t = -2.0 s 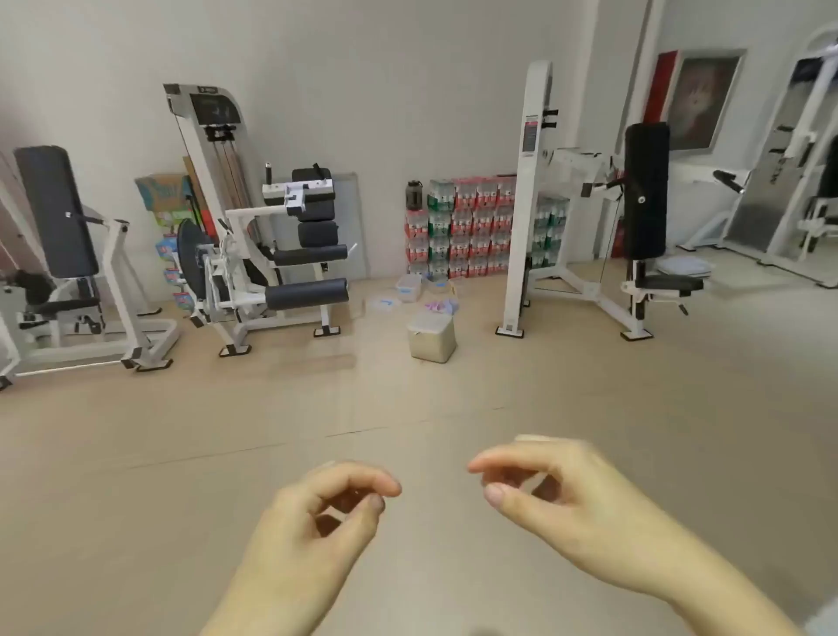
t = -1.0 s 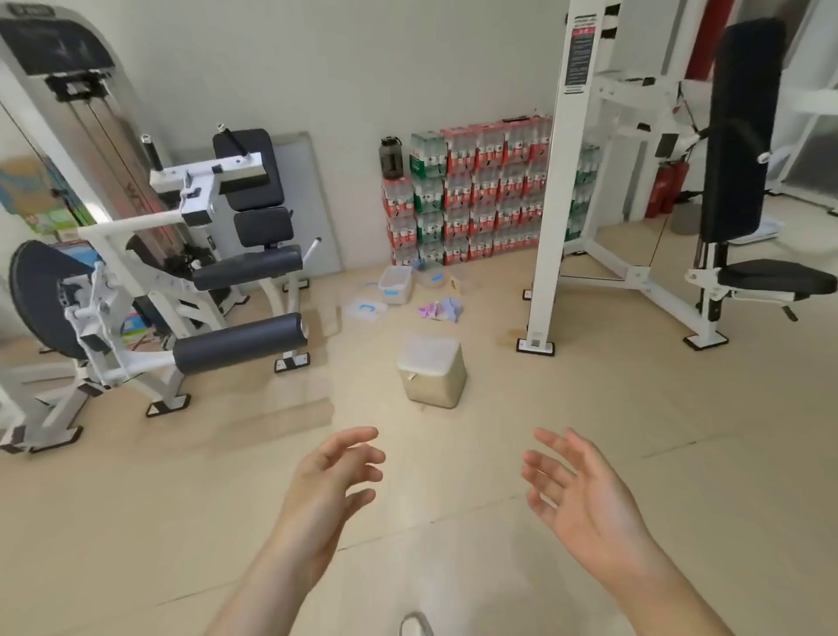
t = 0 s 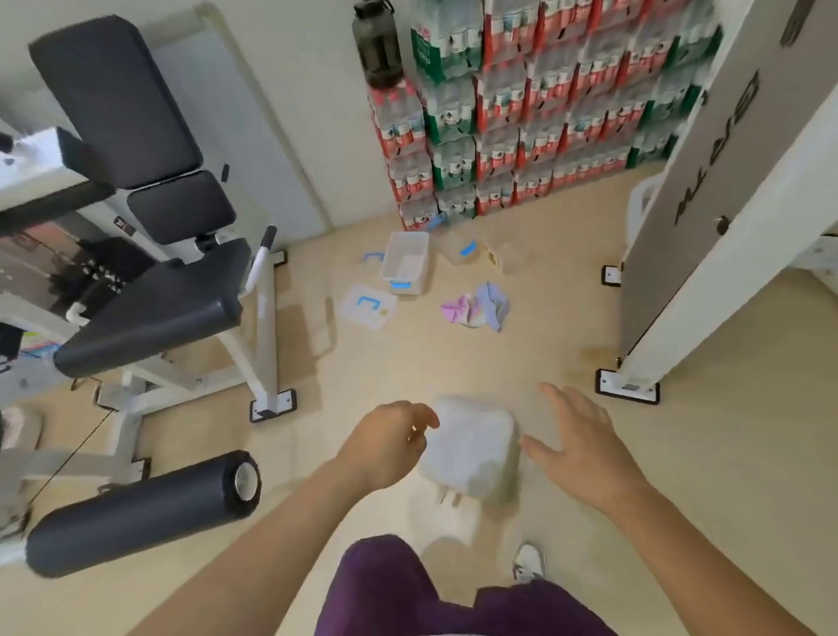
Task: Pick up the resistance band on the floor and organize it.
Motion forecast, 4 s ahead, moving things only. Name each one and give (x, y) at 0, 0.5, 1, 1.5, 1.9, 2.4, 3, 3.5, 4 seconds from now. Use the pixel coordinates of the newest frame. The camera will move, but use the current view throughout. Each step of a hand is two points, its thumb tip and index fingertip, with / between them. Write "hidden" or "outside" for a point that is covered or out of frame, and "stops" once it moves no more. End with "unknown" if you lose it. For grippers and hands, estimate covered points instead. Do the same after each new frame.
pink resistance band: (454, 309) (454, 309) (454, 309) (454, 309) (454, 309) (464, 306) (452, 274) (436, 234) (429, 258)
lavender-blue resistance band: (492, 306) (492, 306) (492, 306) (492, 306) (492, 306) (475, 306) (453, 258) (458, 256) (439, 226)
pale grey-green resistance band: (470, 312) (470, 312) (470, 312) (470, 312) (470, 312) (460, 298) (441, 259) (446, 242) (443, 247)
left hand: (413, 431)/(437, 423) (384, 254)/(403, 253) (432, 239)/(443, 238) (453, 276)/(460, 275) (464, 307)/(459, 299) (463, 300)/(466, 299) (448, 236)/(452, 234) (437, 238)/(445, 222) (425, 240)/(434, 238)
right hand: (523, 433)/(542, 380) (482, 249)/(488, 238) (479, 232)/(491, 215) (481, 271)/(496, 262) (477, 298)/(499, 282) (472, 302)/(472, 300) (437, 228)/(438, 229) (448, 235)/(443, 227) (442, 240)/(439, 234)

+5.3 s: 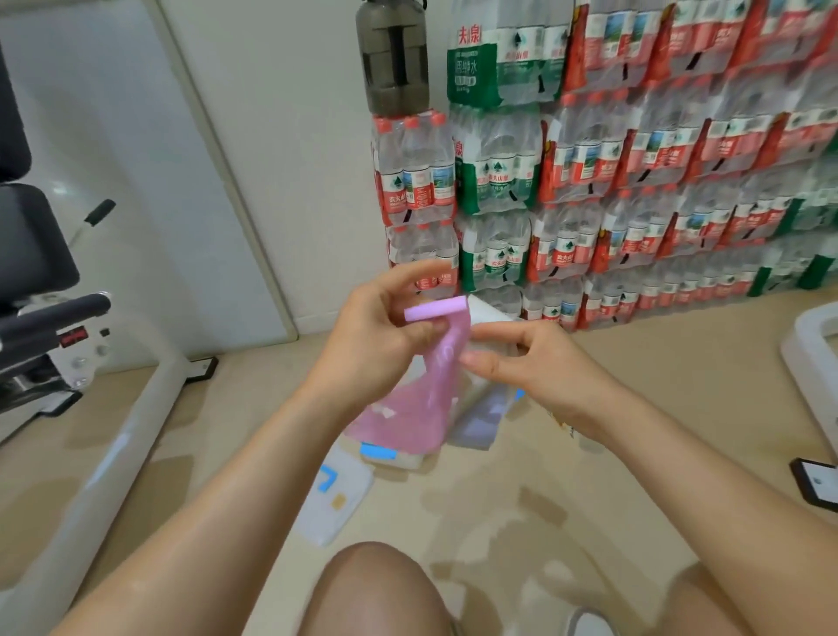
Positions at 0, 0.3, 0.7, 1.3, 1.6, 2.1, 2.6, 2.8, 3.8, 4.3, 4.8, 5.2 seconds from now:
pink resistance band: (419, 400) (441, 426) (360, 472) (349, 547) (358, 534) stops
lavender-blue resistance band: (479, 420) (525, 450) (450, 479) (434, 512) (424, 487) (426, 444) (427, 448) (371, 407) (472, 510) (391, 519) (458, 468) (548, 456)
pale grey-green resistance band: (482, 321) (484, 409) (471, 478) (452, 504) (443, 495) (447, 501) (506, 473) (492, 446) (466, 410) (477, 512) (465, 507) (465, 507)
left hand: (434, 327)/(458, 274) (402, 326)/(413, 348) (355, 466)/(369, 469) (333, 523)/(343, 512) (417, 482)/(421, 483) (428, 452)/(406, 438) (382, 409)/(413, 400) (322, 386)/(344, 373) (459, 474)/(468, 458) (389, 475)/(400, 473) (439, 387)/(423, 411) (541, 422)/(512, 423)
right hand: (454, 359)/(452, 337) (460, 396)/(463, 407) (464, 462)/(450, 448) (443, 500)/(440, 473) (437, 472)/(438, 446) (437, 429)/(431, 430) (509, 430)/(508, 424) (531, 419)/(533, 410) (479, 387)/(454, 383) (460, 470)/(448, 461) (439, 464)/(439, 455) (580, 482)/(597, 470)

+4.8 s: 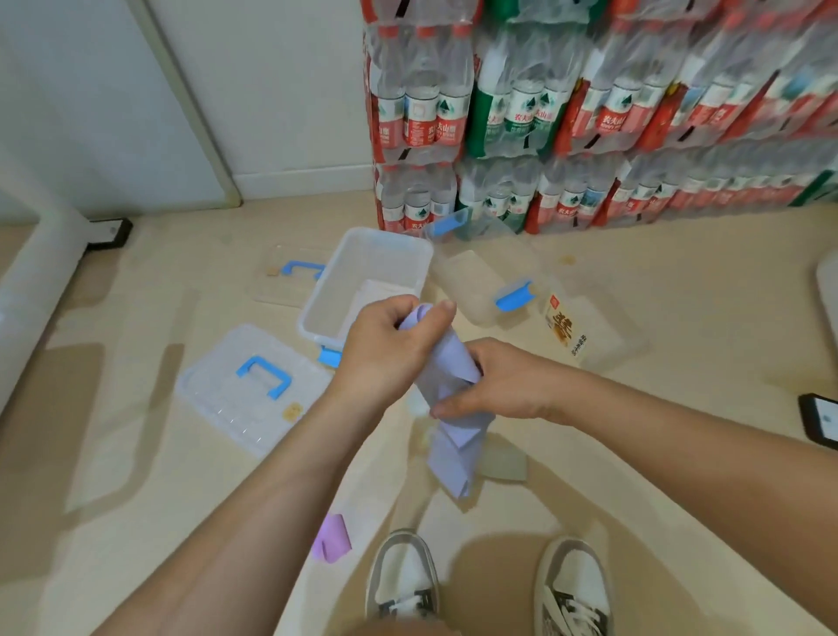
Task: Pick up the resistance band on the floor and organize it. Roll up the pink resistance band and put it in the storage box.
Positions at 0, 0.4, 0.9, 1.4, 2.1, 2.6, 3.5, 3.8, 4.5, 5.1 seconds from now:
pink resistance band: (330, 538) (330, 538) (330, 538) (330, 538) (330, 538) (330, 538) (255, 446) outside hidden hidden
lavender-blue resistance band: (452, 400) (615, 419) (591, 436) (699, 408) (629, 461) stops
left hand: (448, 299)/(421, 337) (699, 412)/(631, 406) (730, 371)/(727, 362) (670, 411)/(671, 415) (435, 319)/(465, 323) (175, 566)/(213, 562) (268, 434)/(280, 418) (59, 294)/(67, 271) (2, 214)/outside (215, 254)/(200, 225)
right hand: (436, 411)/(433, 393) (686, 483)/(723, 470) (722, 436)/(698, 400) (699, 437)/(685, 433) (570, 327)/(549, 326) (369, 491)/(352, 485) (258, 477)/(254, 453) (197, 382)/(160, 353) unknown

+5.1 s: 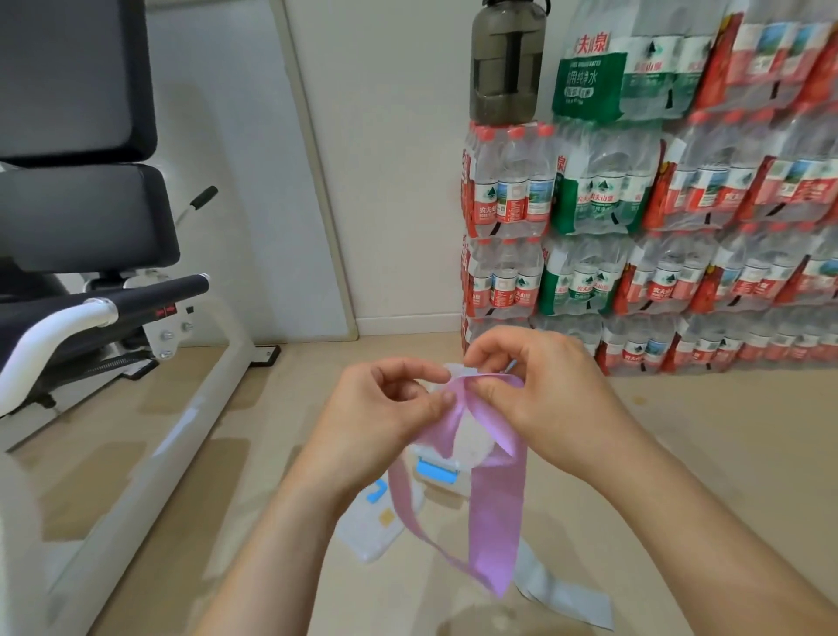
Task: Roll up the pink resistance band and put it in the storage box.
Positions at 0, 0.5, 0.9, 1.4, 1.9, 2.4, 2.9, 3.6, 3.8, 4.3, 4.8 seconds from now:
pink resistance band: (491, 485) (457, 422) (427, 461) (398, 413) (464, 456) (474, 439) (457, 454) (455, 466) (458, 459) (451, 453) (443, 480)
left hand: (458, 392)/(451, 381) (436, 368)/(445, 353) (416, 338)/(422, 342) (239, 326)/(245, 329) (334, 480)/(342, 473) (456, 375)/(471, 391) (435, 358)/(443, 362) (439, 377)/(445, 374) (437, 374)/(442, 373) (431, 373)/(442, 373) (420, 384)/(432, 379)
right hand: (470, 377)/(463, 368) (469, 374)/(468, 368) (448, 364)/(427, 352) (486, 503)/(465, 482) (499, 395)/(498, 358) (477, 370)/(470, 369) (452, 367)/(442, 358) (458, 372)/(446, 371) (446, 381)/(437, 371) (451, 381)/(449, 378) (457, 382)/(447, 377)

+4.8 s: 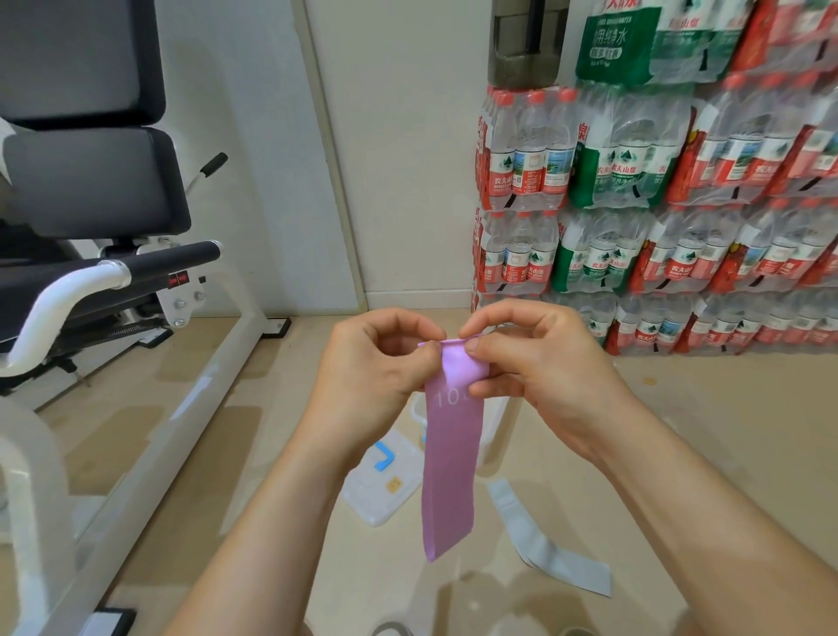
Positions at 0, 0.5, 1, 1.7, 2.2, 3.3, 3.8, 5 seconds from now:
pink resistance band: (450, 446) (456, 436) (461, 449) (475, 432) (469, 430) (471, 420) (476, 416) (470, 410)
left hand: (430, 349)/(443, 344) (426, 360)/(457, 357) (449, 352)/(457, 352) (452, 349)/(463, 345) (458, 356)/(470, 341) (463, 338)/(476, 338) (460, 340)/(465, 330) (465, 342)/(462, 324)
right hand: (468, 348)/(458, 341) (475, 352)/(464, 348) (455, 357)/(450, 355) (468, 350)/(463, 346) (472, 360)/(470, 343) (475, 342)/(476, 327) (476, 342)/(469, 322) (477, 329)/(490, 319)

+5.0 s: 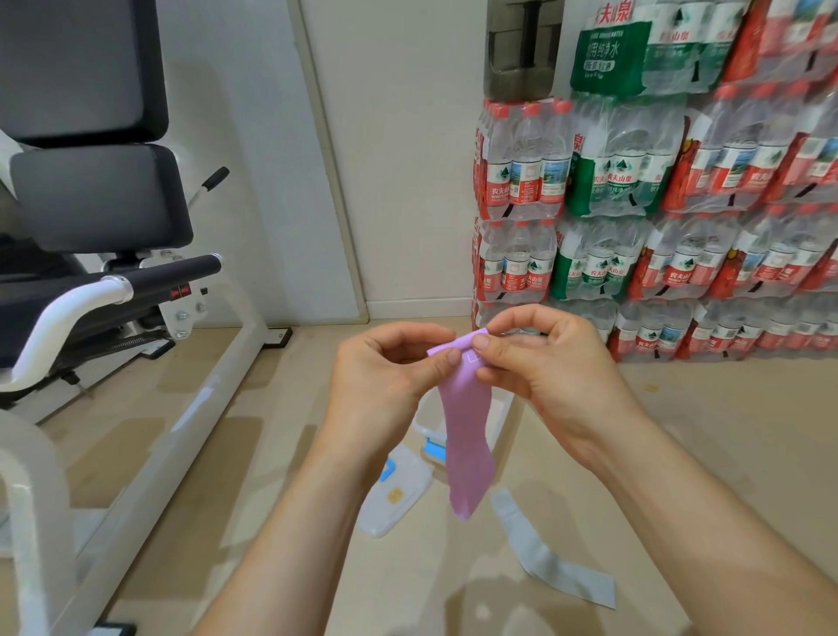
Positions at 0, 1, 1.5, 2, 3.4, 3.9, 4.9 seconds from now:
pink resistance band: (466, 422) (479, 423) (473, 420) (492, 423) (461, 434) (462, 412) (491, 438)
left hand: (460, 354)/(457, 337) (461, 350)/(463, 339) (465, 387)/(466, 347) (464, 385)/(472, 349) (463, 359)/(457, 342) (452, 362)/(448, 344) (465, 375)/(464, 351)
right hand: (473, 341)/(485, 331) (480, 340)/(486, 333) (478, 342)/(480, 331) (480, 340)/(485, 330) (469, 345)/(467, 335) (480, 359)/(478, 342) (484, 353)/(480, 339)

